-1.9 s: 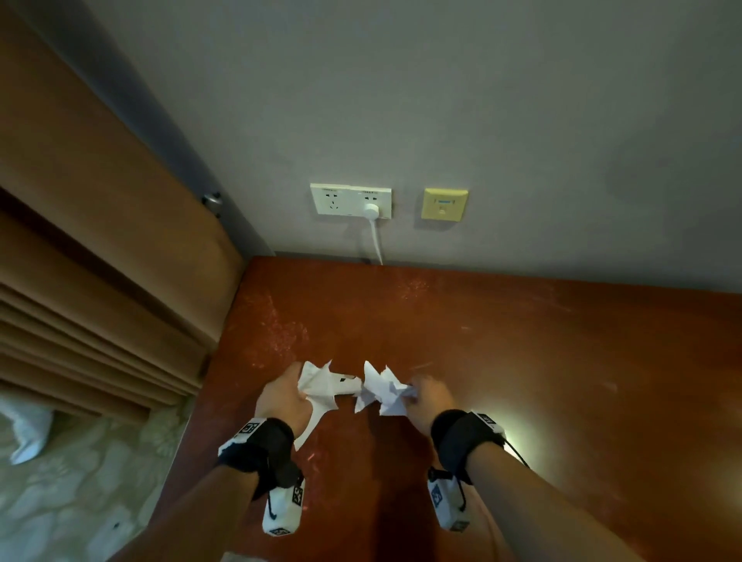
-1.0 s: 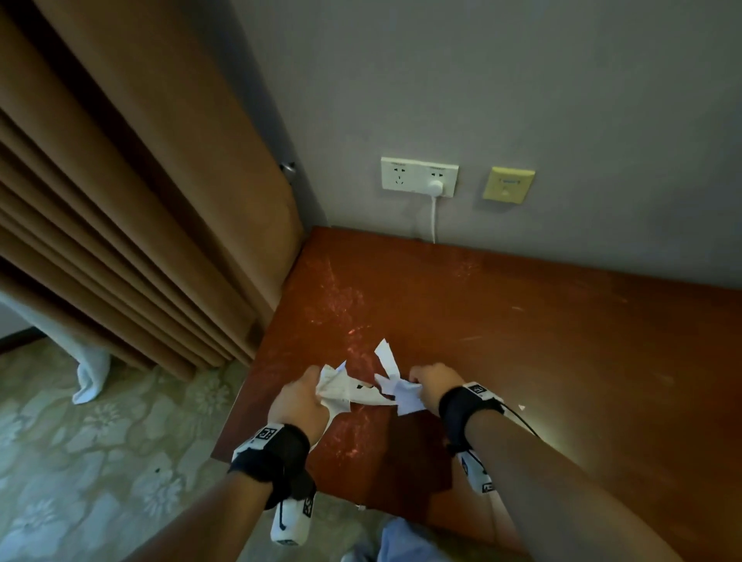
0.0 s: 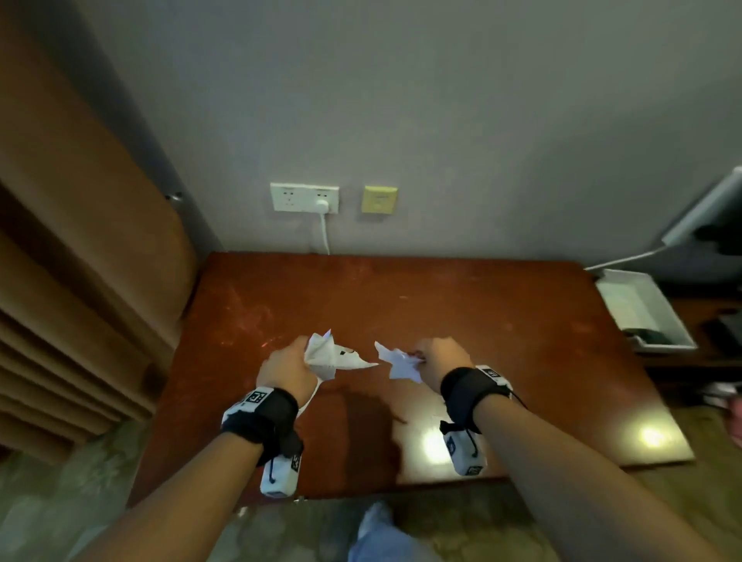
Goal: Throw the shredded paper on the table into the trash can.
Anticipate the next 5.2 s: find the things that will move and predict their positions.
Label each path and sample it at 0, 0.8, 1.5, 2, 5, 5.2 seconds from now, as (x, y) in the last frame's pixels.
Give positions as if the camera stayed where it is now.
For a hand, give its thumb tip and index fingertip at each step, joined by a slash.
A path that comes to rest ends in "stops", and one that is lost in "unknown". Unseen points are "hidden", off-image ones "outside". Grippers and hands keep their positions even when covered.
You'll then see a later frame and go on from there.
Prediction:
torn white paper scrap with black mark: (330, 357) (658, 458) outside outside hidden hidden
torn white paper scrap: (399, 363) (731, 474) outside outside hidden hidden
left hand: (309, 365)/(316, 347) (637, 460)/(636, 439) outside outside (639, 515)/(625, 498) (689, 499)/(672, 486)
right hand: (425, 358)/(415, 357) outside outside outside (644, 510)/(627, 496) (698, 497)/(678, 485)

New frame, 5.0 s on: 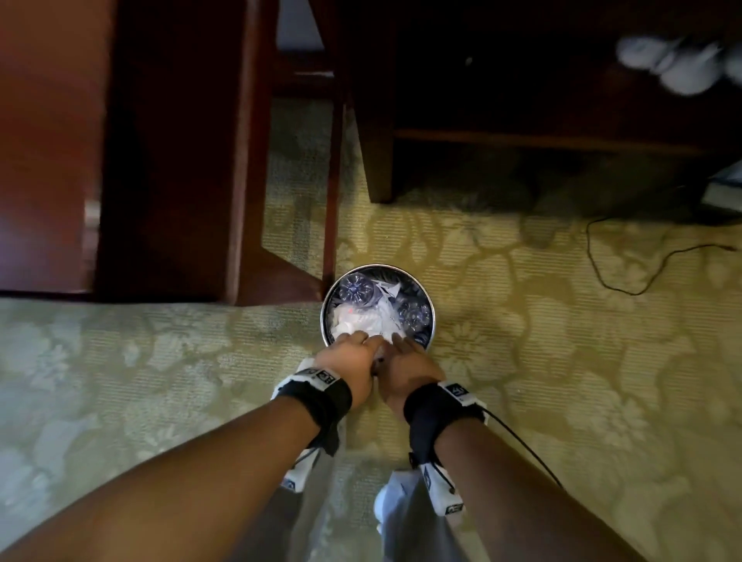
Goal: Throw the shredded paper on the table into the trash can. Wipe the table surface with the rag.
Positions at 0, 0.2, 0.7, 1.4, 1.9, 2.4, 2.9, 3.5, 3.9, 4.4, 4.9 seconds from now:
left hand: (365, 367)/(372, 338) (386, 369)/(388, 337) unknown
right hand: (378, 361)/(383, 336) (405, 371)/(404, 337) unknown

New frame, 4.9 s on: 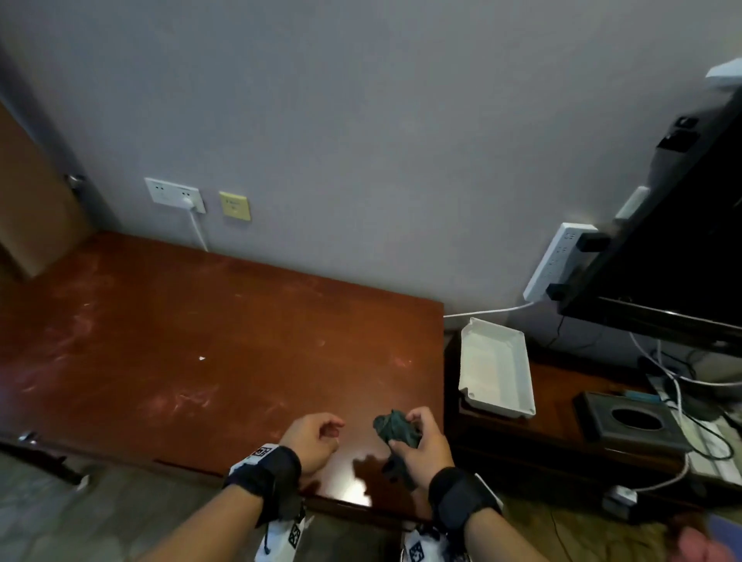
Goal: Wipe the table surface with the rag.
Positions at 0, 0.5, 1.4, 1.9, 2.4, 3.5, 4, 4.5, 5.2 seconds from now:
dark green rag: (395, 432) (374, 399) (419, 343) (356, 374) (409, 348) (332, 347) (405, 325) (335, 327) (366, 312)
left hand: (335, 440)/(347, 425) (297, 384)/(295, 350) (322, 375)/(291, 333) stops
right hand: (393, 445)/(406, 425) (371, 410)/(377, 391) (419, 349)/(421, 336) (364, 382)/(355, 376) (409, 357)/(408, 355) (337, 357)/(334, 345) (404, 331)/(407, 323) (342, 332)/(338, 323) (368, 317)/(366, 308)

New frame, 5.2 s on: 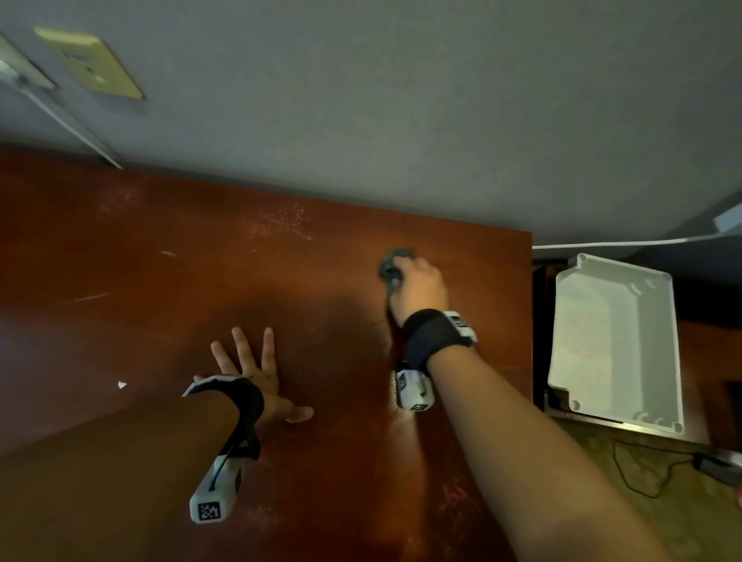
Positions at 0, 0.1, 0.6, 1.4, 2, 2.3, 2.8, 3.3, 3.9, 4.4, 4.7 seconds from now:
dark green rag: (393, 267) (356, 273) (503, 243) (368, 257) (414, 214) (321, 227) (502, 228) (393, 217) (501, 233) (470, 365) (469, 373)
right hand: (398, 281)/(394, 261) (367, 289)/(359, 265) (503, 258)/(514, 240) (378, 266)/(374, 250) (418, 224)/(418, 208) (334, 241)/(328, 216) (506, 242)/(509, 220) (397, 227)/(394, 211) (506, 248)/(508, 225) (494, 401)/(474, 365) (498, 411)/(479, 382)

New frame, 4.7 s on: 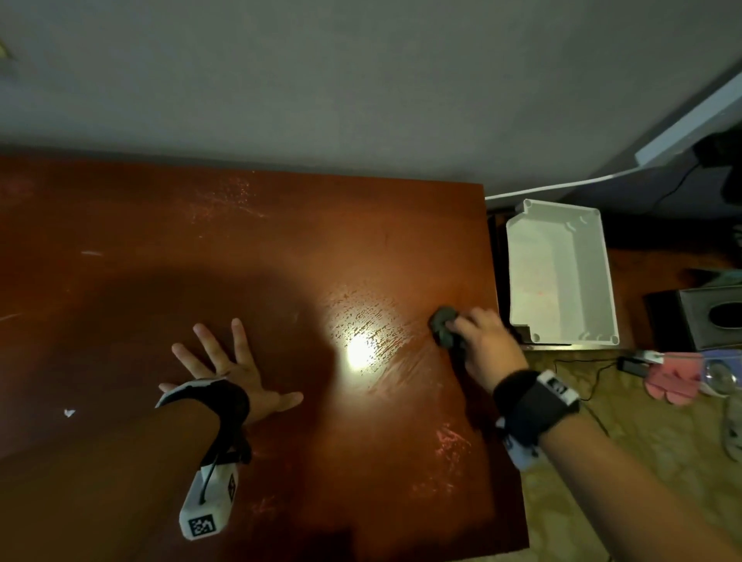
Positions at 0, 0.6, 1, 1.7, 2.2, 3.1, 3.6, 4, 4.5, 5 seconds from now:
dark green rag: (444, 327) (464, 363) (452, 431) (443, 403) (443, 388) (442, 400) (400, 484) (423, 453) (459, 469) (475, 459)
right hand: (474, 356)/(454, 334) (485, 390)/(469, 367) (478, 467)/(460, 439) (463, 435)/(448, 411) (459, 413)/(445, 393) (455, 425)/(446, 404) (415, 522)/(401, 491) (437, 478)/(425, 452) (469, 491)/(462, 472) (482, 483)/(476, 461)

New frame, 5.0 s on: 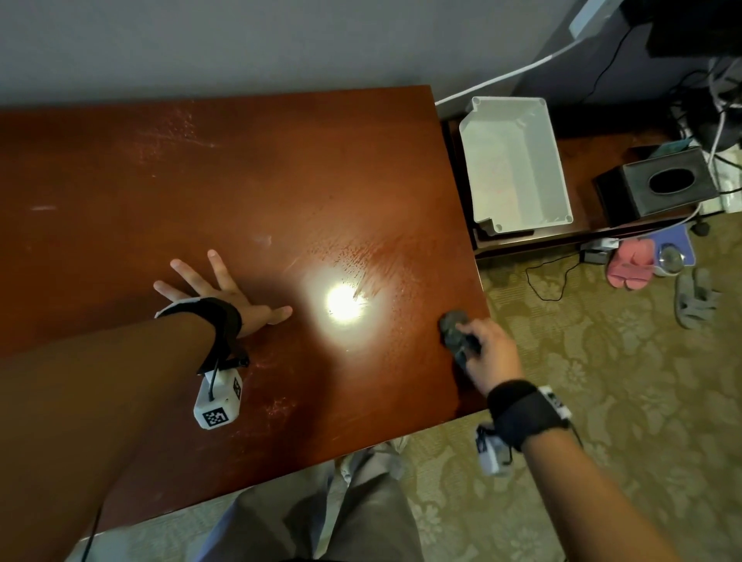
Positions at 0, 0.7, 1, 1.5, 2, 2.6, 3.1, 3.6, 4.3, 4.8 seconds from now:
dark green rag: (457, 336) (390, 413) (505, 354) (365, 372) (375, 318) (313, 345) (387, 256) (300, 324) (325, 260) (228, 352)
left hand: (296, 308)/(210, 253) (298, 309)/(211, 252) (297, 312)/(212, 253) (298, 311)/(211, 253) (294, 308)/(207, 253) (295, 307)/(207, 254) (294, 306)/(206, 254) (287, 307)/(206, 253) (135, 408)/(81, 302) (134, 403)/(76, 301)
right hand: (465, 353)/(457, 337) (404, 440)/(390, 415) (507, 367)/(512, 349) (364, 405)/(357, 372) (386, 343)/(376, 323) (328, 371)/(311, 347) (396, 277)/(385, 255) (309, 347)/(299, 323) (341, 277)/(329, 259) (238, 373)/(225, 354)

